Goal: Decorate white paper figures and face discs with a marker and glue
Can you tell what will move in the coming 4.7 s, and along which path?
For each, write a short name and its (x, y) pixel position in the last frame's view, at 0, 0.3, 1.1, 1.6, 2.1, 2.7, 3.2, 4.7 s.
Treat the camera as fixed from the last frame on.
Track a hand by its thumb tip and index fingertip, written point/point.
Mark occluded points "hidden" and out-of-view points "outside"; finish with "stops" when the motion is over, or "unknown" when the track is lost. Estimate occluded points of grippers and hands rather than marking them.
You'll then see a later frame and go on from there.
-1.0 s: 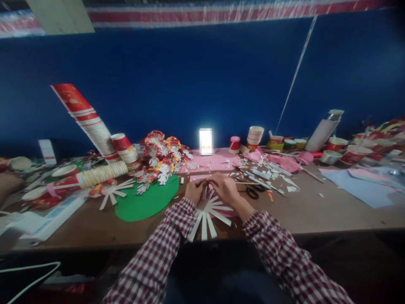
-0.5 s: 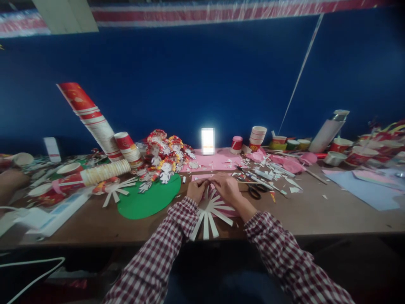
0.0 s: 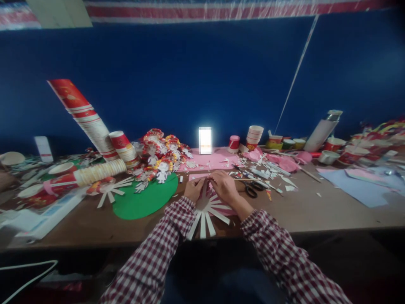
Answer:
white paper cup cut into radial strips: (204, 207) (205, 206) (205, 207) (207, 203) (208, 198) stops
right hand: (210, 179)/(207, 180) (210, 179)/(207, 179) (211, 178)/(206, 175) (211, 173)/(206, 171) (212, 174)/(208, 171) (212, 174)/(208, 173) (211, 174)/(208, 175) (211, 175)/(212, 177)

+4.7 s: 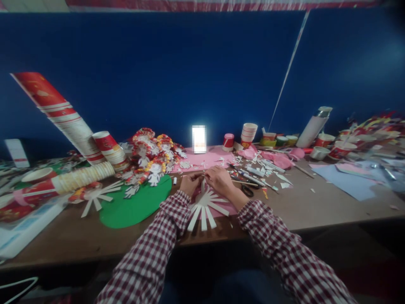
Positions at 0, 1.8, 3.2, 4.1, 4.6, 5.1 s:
left hand: (205, 177)/(205, 175) (204, 176)/(204, 181) (202, 175)/(200, 172) (205, 177)/(198, 170) stops

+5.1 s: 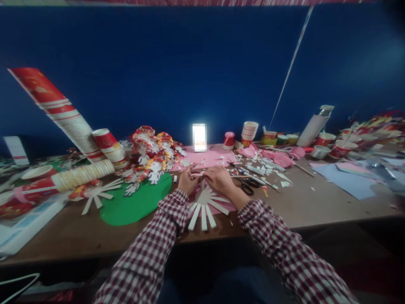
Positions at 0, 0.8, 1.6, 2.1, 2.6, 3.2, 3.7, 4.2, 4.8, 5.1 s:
left hand: (205, 176)/(197, 165) (205, 176)/(201, 171) (204, 176)/(203, 180) (202, 174)/(201, 182) (203, 174)/(201, 182) (202, 175)/(201, 181) (203, 175)/(202, 179) (204, 177)/(203, 177) (204, 178)/(204, 176) (202, 176)/(203, 180)

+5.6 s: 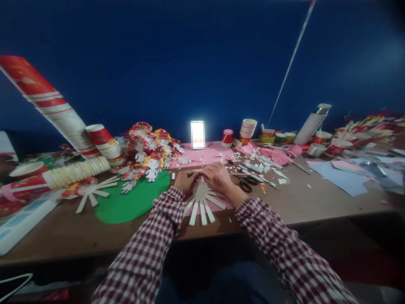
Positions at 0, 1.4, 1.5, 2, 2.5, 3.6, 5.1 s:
left hand: (202, 172)/(199, 180) (202, 177)/(202, 176) (202, 177)/(201, 177) (202, 172)/(199, 180) (202, 175)/(202, 174) (200, 174)/(199, 170) (200, 177)/(202, 173)

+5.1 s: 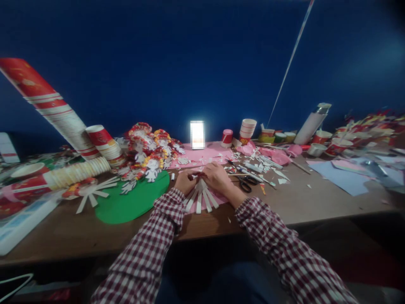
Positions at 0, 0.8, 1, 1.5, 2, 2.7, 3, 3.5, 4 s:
thin wooden stick: (227, 175) (227, 175) (227, 175) (227, 174) (226, 175) (212, 171) stops
left hand: (200, 178)/(201, 173) (200, 176)/(201, 175) (200, 176)/(201, 175) (199, 176)/(202, 174) (199, 176)/(202, 174) (194, 171)/(195, 170) stops
right hand: (202, 175)/(204, 176) (203, 175)/(203, 176) (203, 175)/(203, 176) (202, 175)/(204, 176) (201, 175)/(203, 175) (209, 167)/(208, 165) (207, 172)/(208, 169) (208, 172)/(207, 172) (208, 172)/(208, 173)

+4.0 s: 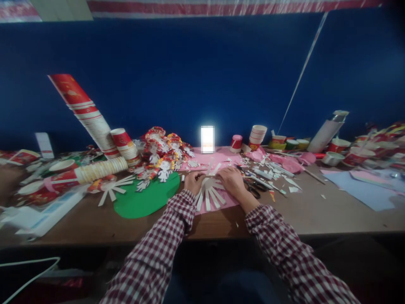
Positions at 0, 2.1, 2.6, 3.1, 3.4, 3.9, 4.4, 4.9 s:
white paper cup cut into radial strips: (208, 182) (207, 189) (207, 192) (204, 186) (204, 179) (209, 183) (209, 187) (209, 187)
thin wooden stick: (220, 175) hidden hidden (222, 172) (226, 164) (222, 165) stops
left hand: (205, 175)/(205, 175) (205, 176)/(206, 174) (206, 176)/(207, 174) (202, 174)/(204, 173) (201, 172)/(201, 171) (204, 177)/(204, 176) (206, 180)/(204, 177) (211, 164)/(208, 162)

